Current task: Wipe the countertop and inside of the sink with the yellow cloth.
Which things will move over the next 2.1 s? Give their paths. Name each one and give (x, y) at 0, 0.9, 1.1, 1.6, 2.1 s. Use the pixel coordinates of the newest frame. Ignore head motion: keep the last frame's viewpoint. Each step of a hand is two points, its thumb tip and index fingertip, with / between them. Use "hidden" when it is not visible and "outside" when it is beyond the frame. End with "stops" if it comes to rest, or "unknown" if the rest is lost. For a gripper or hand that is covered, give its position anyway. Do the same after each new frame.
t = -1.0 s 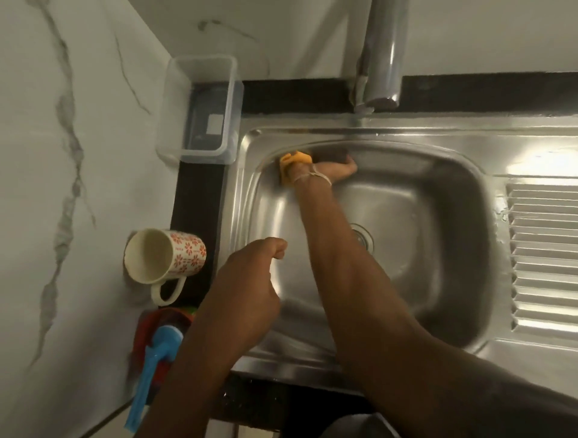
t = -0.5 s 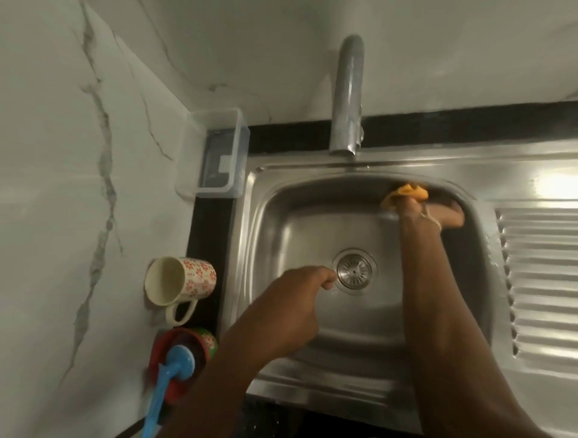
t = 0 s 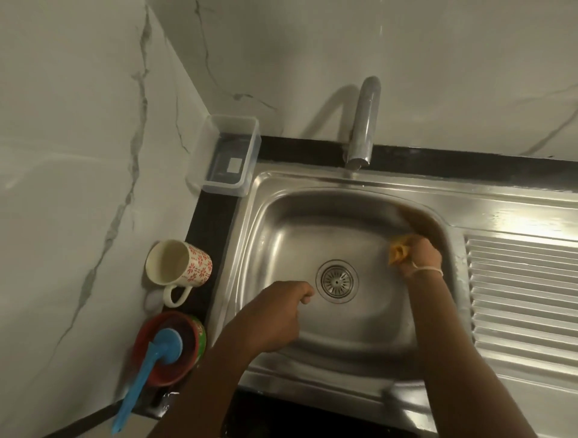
yellow-orange cleaning cloth: (399, 252) (339, 286) (346, 298) (382, 280) (388, 281)
left hand: (290, 315)/(316, 288) (342, 276)/(344, 273) (345, 291)/(339, 269) (371, 303)/(361, 263) (349, 305)/(345, 277)
right hand: (409, 248)/(405, 239) (349, 273)/(344, 282) (349, 289)/(352, 293) (393, 268)/(394, 257) (392, 286)/(396, 259)

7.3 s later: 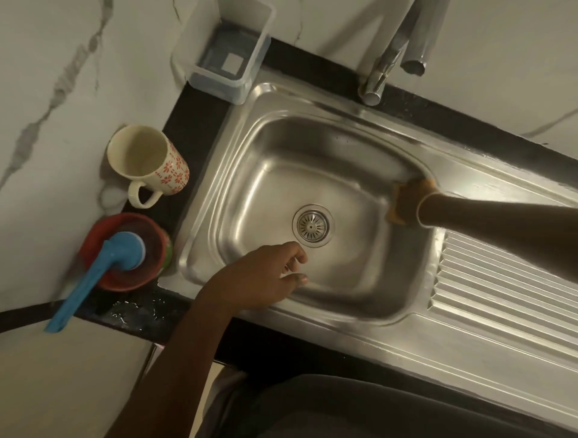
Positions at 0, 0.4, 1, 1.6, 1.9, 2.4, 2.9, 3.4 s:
yellow-orange cleaning cloth: hidden (353, 302) (315, 295) (382, 208) (373, 237) (326, 280) (370, 269) (387, 292)
left hand: (309, 277)/(308, 261) (317, 312)/(314, 294) (305, 345)/(304, 325) (288, 308)/(289, 293) (301, 275)/(301, 264) (320, 258)/(302, 240) (365, 263)/(353, 251) (374, 266)/(360, 263)

